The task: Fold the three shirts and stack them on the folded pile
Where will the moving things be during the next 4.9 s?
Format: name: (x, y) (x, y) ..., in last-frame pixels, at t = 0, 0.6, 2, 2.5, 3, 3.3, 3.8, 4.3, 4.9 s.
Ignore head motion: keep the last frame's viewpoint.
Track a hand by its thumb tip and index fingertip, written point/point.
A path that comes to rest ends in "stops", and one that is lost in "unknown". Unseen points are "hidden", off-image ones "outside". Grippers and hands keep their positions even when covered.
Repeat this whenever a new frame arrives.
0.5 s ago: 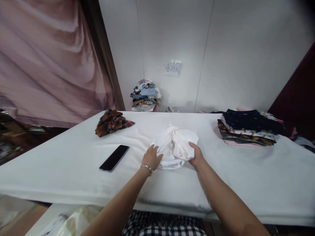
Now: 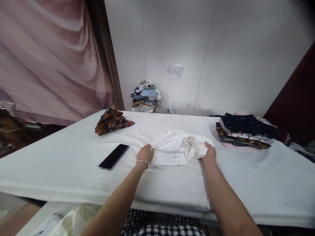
white satin shirt: (177, 148) (166, 149) (181, 158) (173, 136) (158, 106) (166, 115) (176, 138) (173, 137) (171, 141)
left hand: (151, 150)/(152, 150) (138, 157)/(135, 152) (165, 152)/(166, 140) unknown
right hand: (206, 143)/(208, 139) (210, 139)/(210, 134) (204, 156)/(206, 144) (199, 147)/(198, 138) (221, 110)/(223, 104) (227, 96)/(229, 91) (210, 134)/(212, 133) (201, 170)/(197, 159) (287, 159)/(291, 157)

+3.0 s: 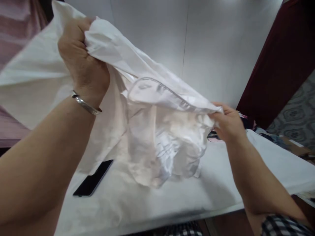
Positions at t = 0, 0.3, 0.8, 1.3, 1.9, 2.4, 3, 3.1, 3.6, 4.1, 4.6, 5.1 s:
white satin shirt: (140, 115) (151, 122) (164, 148) (162, 147) (161, 150) (157, 158) (159, 159) (160, 158) (154, 157) (154, 154) (153, 156) (153, 156)
left hand: (102, 30)/(105, 33) (134, 62)/(132, 60) (161, 123)/(162, 120) (149, 189)/(153, 173) (110, 175)/(117, 170) (125, 172)/(123, 168) (136, 144)/(135, 143) (136, 139)/(136, 139) (112, 138)/(110, 136) (142, 213)/(147, 187) (118, 205)/(127, 194) (118, 211)/(130, 193)
right hand: (207, 112)/(207, 106) (210, 97)/(211, 92) (198, 133)/(199, 131) (194, 172)/(188, 161) (261, 147)/(263, 145) (226, 133)/(227, 131) (191, 148)/(190, 144) (191, 148)/(190, 144) (191, 148)/(190, 144) (191, 145)/(191, 141) (208, 158)/(207, 151) (217, 158)/(211, 154)

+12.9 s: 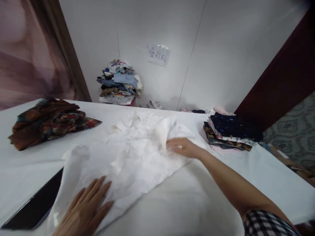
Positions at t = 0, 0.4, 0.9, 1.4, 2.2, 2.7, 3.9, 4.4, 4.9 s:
white satin shirt: (135, 161) (138, 160) (138, 159) (144, 161) (136, 162) (141, 162) (158, 156) (151, 153) (146, 181)
right hand: (175, 144)/(172, 144) (194, 152)/(189, 146) (200, 150)/(195, 146) (202, 147)/(198, 143) unknown

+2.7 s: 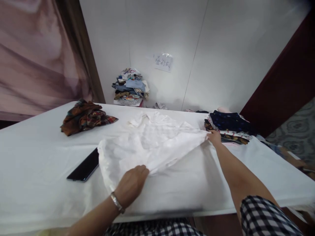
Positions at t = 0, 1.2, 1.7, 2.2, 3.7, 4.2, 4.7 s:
white satin shirt: (150, 146) (163, 145) (157, 142) (155, 156) (162, 157) (158, 157) (154, 161)
left hand: (140, 176)/(145, 178) (133, 124)/(126, 125) (127, 104)/(127, 103) (164, 123)/(170, 123) (131, 169)/(136, 171) (138, 170)/(138, 166) (137, 167)/(137, 156)

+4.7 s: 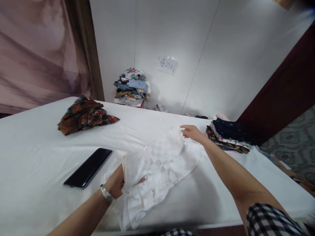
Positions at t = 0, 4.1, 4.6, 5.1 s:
white satin shirt: (160, 167) (158, 169) (169, 163) (174, 162)
left hand: (145, 174)/(142, 161) (112, 174)/(106, 176) (116, 178)/(107, 181) (122, 189)/(117, 185)
right hand: (181, 132)/(179, 128) (205, 144)/(203, 143) (159, 175)/(155, 163) (157, 177)/(153, 167)

